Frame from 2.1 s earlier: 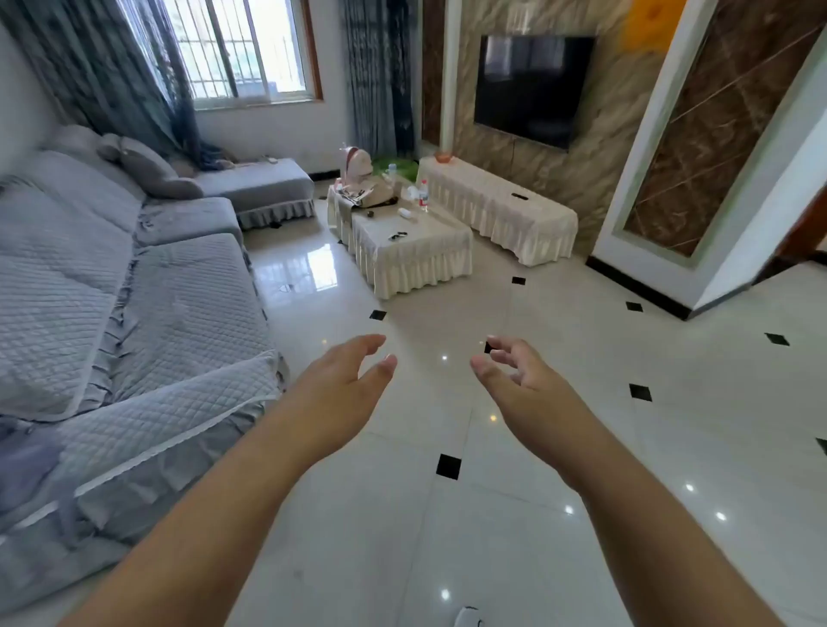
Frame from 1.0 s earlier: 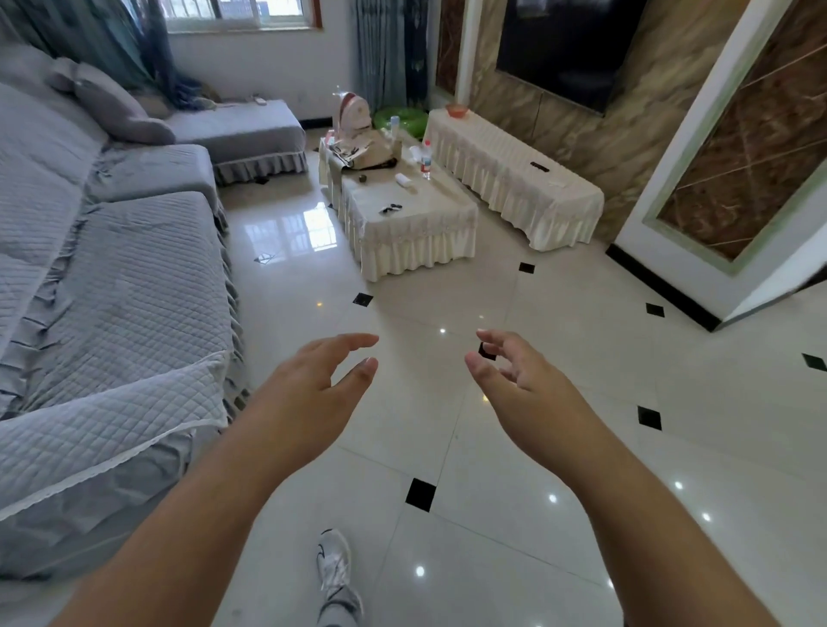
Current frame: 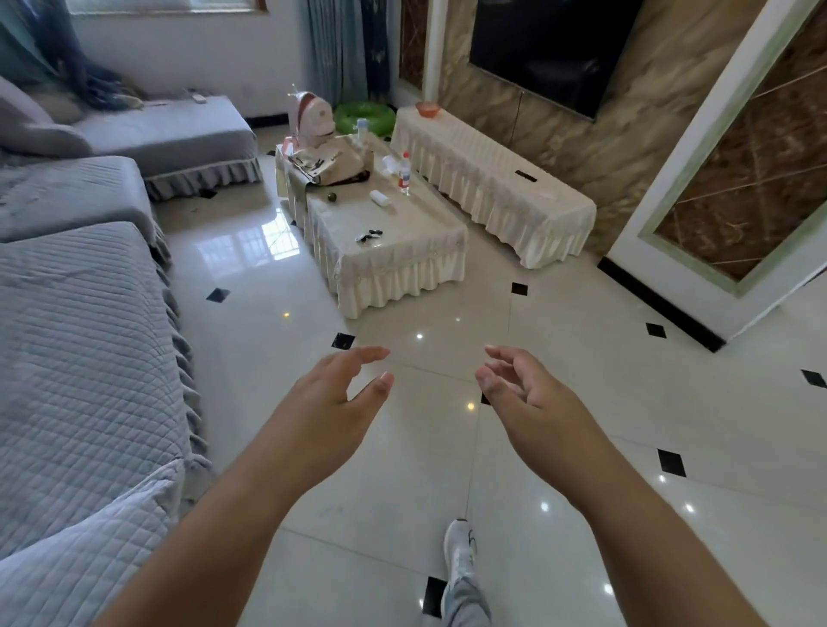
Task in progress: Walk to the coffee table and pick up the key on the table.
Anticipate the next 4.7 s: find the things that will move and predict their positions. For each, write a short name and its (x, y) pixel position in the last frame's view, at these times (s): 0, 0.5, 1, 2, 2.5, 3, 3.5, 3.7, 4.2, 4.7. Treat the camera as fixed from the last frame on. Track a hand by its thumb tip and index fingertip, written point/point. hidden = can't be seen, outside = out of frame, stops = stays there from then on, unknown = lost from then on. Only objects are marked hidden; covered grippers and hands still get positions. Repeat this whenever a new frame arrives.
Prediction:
left hand: (388, 372)/(387, 345) (439, 239)/(427, 227) (453, 203)/(443, 195) (408, 125)/(404, 125) (400, 104)/(392, 101) (371, 102)/(364, 102) (359, 108)/(354, 109) (361, 123)/(355, 125) (364, 179)/(358, 181) (363, 218)/(357, 219)
right hand: (483, 369)/(484, 343) (502, 230)/(499, 223) (501, 187)/(499, 185) (451, 116)/(452, 121) (427, 91)/(425, 95) (393, 91)/(392, 96) (382, 109)/(383, 112) (380, 125)/(380, 128) (381, 182)/(380, 184) (376, 214)/(375, 215)

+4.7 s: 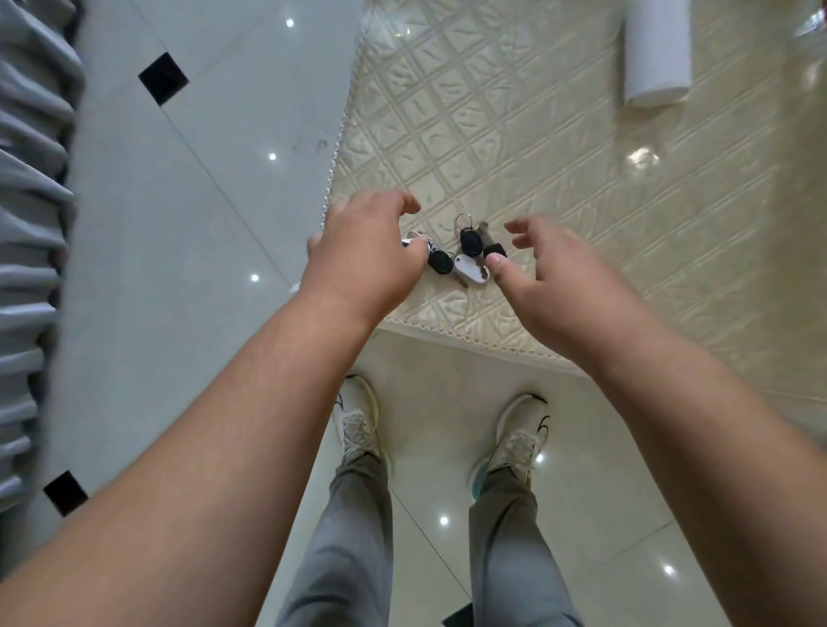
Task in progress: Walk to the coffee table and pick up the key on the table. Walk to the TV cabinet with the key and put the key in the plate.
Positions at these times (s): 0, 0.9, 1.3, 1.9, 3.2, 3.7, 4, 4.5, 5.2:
bunch of black keys with a white and black fob: (433, 257) (456, 190) (460, 162) (440, 156) hidden hidden hidden hidden hidden
left hand: (423, 232)/(415, 200) (451, 184)/(448, 171) (487, 155)/(479, 147) (466, 151)/(459, 143) unknown
right hand: (491, 253)/(509, 223) (490, 220)/(497, 182) (479, 172)/(481, 133) (502, 251)/(511, 231) unknown

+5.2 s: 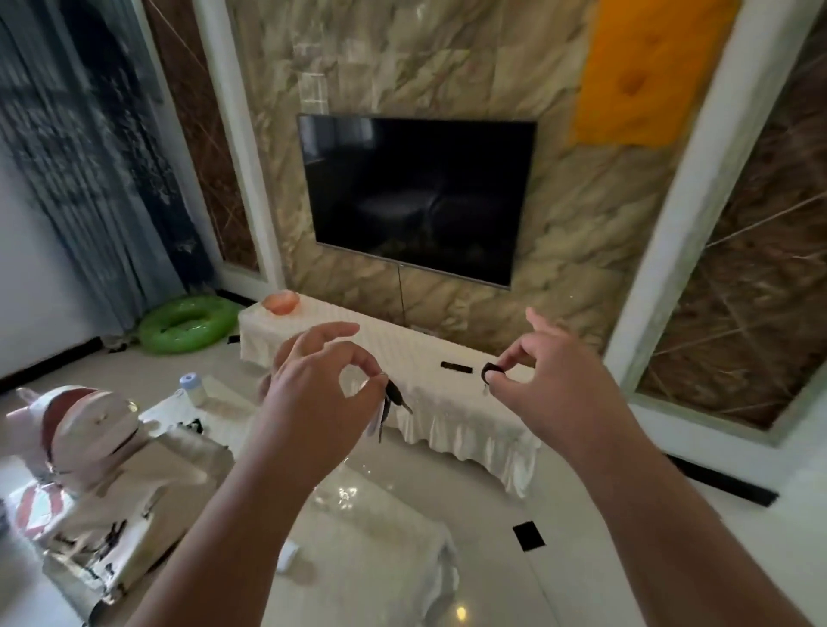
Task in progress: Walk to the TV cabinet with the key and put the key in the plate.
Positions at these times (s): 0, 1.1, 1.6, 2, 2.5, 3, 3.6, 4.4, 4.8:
bunch of black keys with a white and black fob: (390, 397) (668, 376) (577, 310) (492, 280) (457, 261) (467, 250) (413, 246) (328, 241) (328, 220)
single black-headed key: (491, 374) (756, 362) (639, 295) (527, 264) (477, 246) (477, 225) (424, 224) (334, 226) (329, 209)
left hand: (385, 377)/(378, 379) (660, 363)/(662, 361) (573, 309)/(572, 305) (492, 278)/(490, 277) (453, 260)/(453, 257) (461, 248)/(462, 244) (408, 245)/(408, 242) (326, 241)/(324, 238) (322, 220)/(321, 218)
right hand: (485, 375)/(496, 377) (727, 366)/(751, 367) (628, 303)/(641, 303) (520, 272)/(525, 271) (466, 256)/(470, 253) (465, 238)/(467, 235) (417, 236)/(420, 233) (329, 237)/(331, 235) (324, 219)/(326, 218)

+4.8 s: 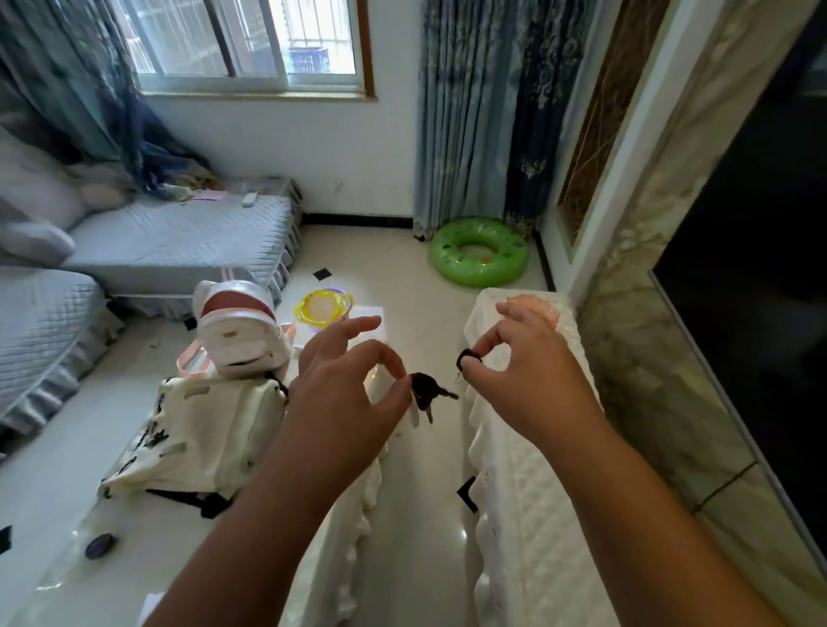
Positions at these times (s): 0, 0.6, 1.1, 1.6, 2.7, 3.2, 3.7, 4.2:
bunch of black keys with a white and black fob: (424, 392) (435, 280) (413, 200) (445, 166) (455, 109) (469, 97) (495, 83) (544, 104)
single black-headed key: (468, 359) (482, 269) (453, 211) (474, 180) (492, 124) (498, 120) (512, 105) (563, 125)
left hand: (409, 382)/(403, 376) (431, 274)/(429, 270) (410, 198)/(408, 194) (443, 165)/(440, 163) (456, 110)/(456, 109) (469, 97)/(468, 98) (495, 83)/(494, 84) (543, 105)/(543, 103)
right hand: (463, 357)/(473, 357) (478, 266)/(486, 264) (447, 205)/(454, 202) (471, 175)/(477, 174) (487, 119)/(492, 119) (496, 114)/(500, 113) (509, 100)/(514, 100) (560, 121)/(563, 120)

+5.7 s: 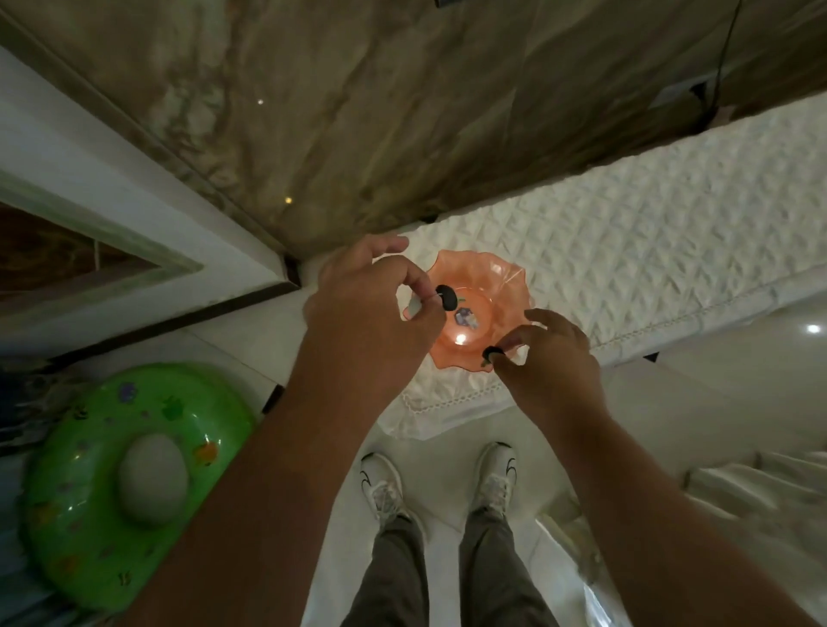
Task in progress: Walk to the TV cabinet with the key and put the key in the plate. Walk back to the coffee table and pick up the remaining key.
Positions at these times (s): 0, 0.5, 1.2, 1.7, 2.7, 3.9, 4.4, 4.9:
bunch of black keys with a white and black fob: (441, 299) (470, 312) (472, 321) (475, 331) (475, 331) hidden hidden hidden
single black-headed key: (491, 354) (483, 349) (471, 317) (471, 317) (471, 317) hidden hidden hidden
left hand: (438, 301)/(431, 297) (461, 316)/(455, 314) (462, 329)/(458, 329) (455, 348)/(447, 331) unknown
right hand: (490, 354)/(497, 346) (490, 348)/(487, 342) (494, 323)/(496, 300) (491, 327)/(493, 311) unknown

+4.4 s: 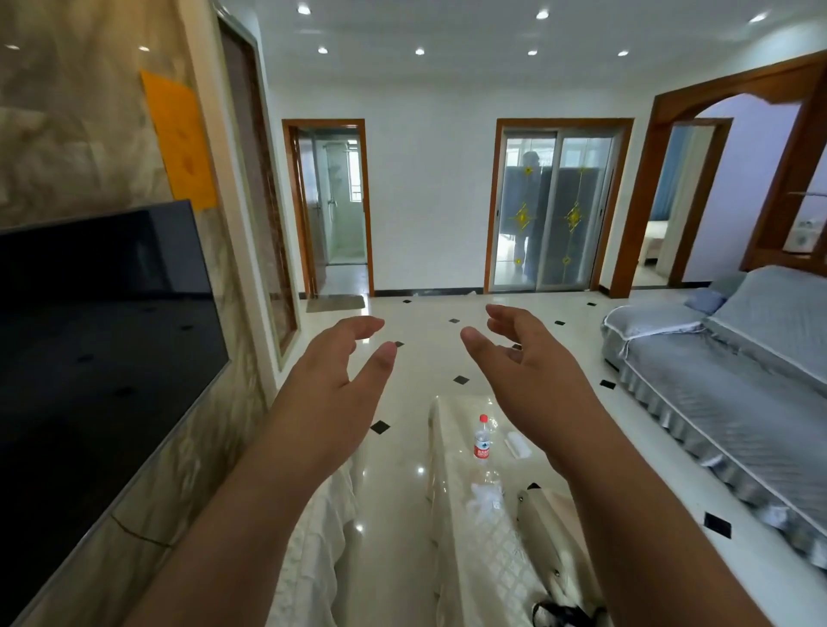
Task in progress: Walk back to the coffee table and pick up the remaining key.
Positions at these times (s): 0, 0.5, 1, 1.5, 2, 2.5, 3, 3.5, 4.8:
left hand: (384, 340)/(379, 312) (395, 345)/(386, 329) (346, 326)/(344, 316) (320, 320)/(320, 312) (344, 293)/(343, 287) (362, 275)/(360, 271) (358, 263)/(358, 259) (354, 261)/(354, 258) (394, 244)/(394, 242)
right hand: (469, 325)/(489, 299) (457, 334)/(467, 318) (404, 319)/(418, 310) (360, 317)/(376, 311) (370, 294)/(380, 292) (381, 276)/(389, 274) (373, 262)/(382, 260) (369, 260)/(376, 259) (405, 242)/(410, 242)

